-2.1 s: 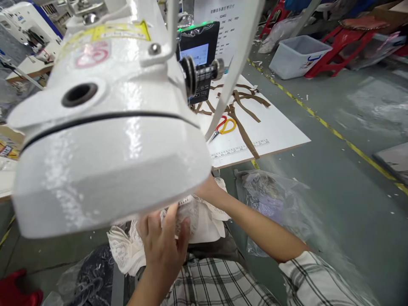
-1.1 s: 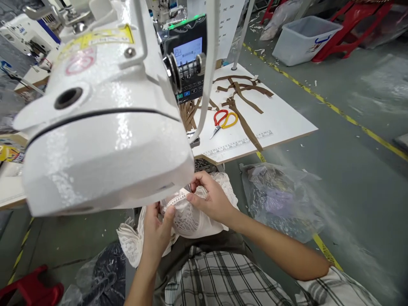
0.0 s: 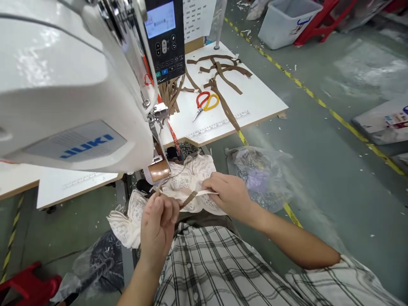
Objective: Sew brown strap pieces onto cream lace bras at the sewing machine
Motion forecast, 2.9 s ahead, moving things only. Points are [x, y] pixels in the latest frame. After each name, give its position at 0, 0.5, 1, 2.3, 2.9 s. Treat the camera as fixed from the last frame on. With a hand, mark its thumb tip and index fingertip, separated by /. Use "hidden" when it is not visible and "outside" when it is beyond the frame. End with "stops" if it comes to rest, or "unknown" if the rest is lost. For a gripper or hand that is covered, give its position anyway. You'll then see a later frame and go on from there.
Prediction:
cream lace bra: [199, 199] [194, 205] [207, 242] [171, 196] [192, 167]
cream lace bra: [127, 221] [127, 221] [127, 221] [124, 232] [213, 215]
brown strap piece: [186, 201] [186, 218] [160, 189] hidden hidden
left hand: [159, 196]/[171, 207] [152, 219]/[165, 241] [190, 228]/[184, 209] [122, 241]/[124, 251] [189, 193]/[195, 192]
right hand: [206, 186]/[204, 194] [201, 197]/[202, 203] [217, 208]/[205, 195] [164, 210]/[161, 199] [212, 180]/[216, 181]

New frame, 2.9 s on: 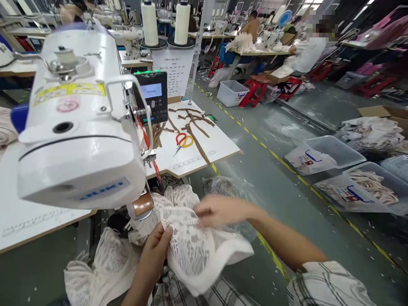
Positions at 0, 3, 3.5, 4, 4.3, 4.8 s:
cream lace bra: [194, 247] [123, 236] [123, 232] [140, 210] [149, 209] [153, 209]
left hand: [172, 227]/[178, 226] [135, 214]/[143, 224] [136, 211]/[143, 209] [139, 211]/[145, 208] [139, 212]/[144, 208] [133, 217]/[138, 211]

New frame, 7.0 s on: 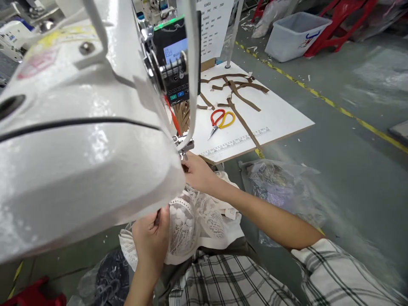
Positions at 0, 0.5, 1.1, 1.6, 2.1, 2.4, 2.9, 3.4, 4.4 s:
cream lace bra: [194, 223] [195, 222] [193, 225] [190, 244] [175, 254] [176, 257] outside [208, 281] [213, 274]
brown strap piece: hidden [185, 167] [190, 190] [194, 211] [215, 270] [211, 272] hidden hidden hidden
brown strap piece: [247, 128] [247, 128] [247, 128] [247, 128] [247, 128] [247, 128] [247, 128] [247, 128] [231, 148]
left hand: [165, 206]/[167, 197] [163, 206]/[164, 198] [161, 204]/[161, 196] [185, 235]/[178, 236] [162, 246]/[160, 266] [162, 251]/[162, 266] outside [199, 254]/[203, 246] [191, 236]/[195, 246]
right hand: [175, 171]/[174, 171] [187, 174]/[188, 173] [188, 195]/[193, 191] [198, 209]/[195, 211] [192, 295]/outside [197, 295]/[186, 294] outside outside [220, 177]/[213, 178]

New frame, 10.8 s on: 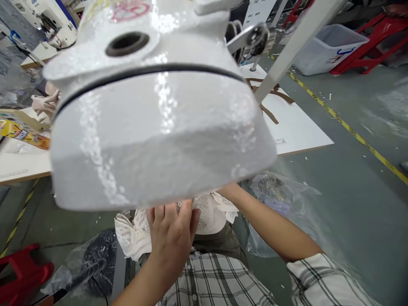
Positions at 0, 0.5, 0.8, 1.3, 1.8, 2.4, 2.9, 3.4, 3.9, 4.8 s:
cream lace bra: [205, 217] [209, 222] [208, 224] [194, 212] [187, 215] [182, 213] [200, 219] [209, 208] [210, 217] [294, 247]
brown strap piece: hidden hidden hidden hidden hidden hidden [205, 180] [235, 276] outside [335, 267]
left hand: [194, 208]/[192, 189] [195, 206]/[195, 187] [195, 207]/[195, 186] [180, 205]/[168, 186] [182, 201]/[174, 189] [176, 200]/[166, 187] [188, 218]/[191, 213] [177, 264]/[193, 305] outside [176, 253]/[184, 248]

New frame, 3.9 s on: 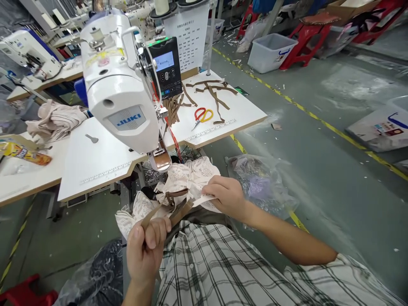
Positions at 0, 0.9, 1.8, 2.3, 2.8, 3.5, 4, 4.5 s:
cream lace bra: [198, 196] [262, 201] [202, 185] [202, 180] [197, 181] stops
cream lace bra: [134, 217] [134, 217] [134, 217] [134, 217] [133, 224] [200, 190] [194, 180] [196, 175]
brown strap piece: [178, 212] [229, 163] hidden hidden hidden hidden hidden hidden
brown strap piece: [218, 108] [218, 108] [218, 108] [218, 108] [218, 108] [218, 108] [215, 112] [189, 170]
left hand: [140, 228]/[151, 254] [164, 209]/[169, 204] [177, 203]/[170, 188] [160, 198]/[162, 189] [125, 232]/[123, 236] [185, 174]/[192, 179] [179, 177]/[179, 174] [191, 181]/[196, 195]
right hand: [208, 188]/[202, 195] [242, 169]/[236, 149] [199, 157]/[202, 160] [195, 162]/[199, 162] [174, 186]/[176, 179] [204, 189]/[207, 194] [208, 125]/[207, 128] [182, 149]/[184, 152]

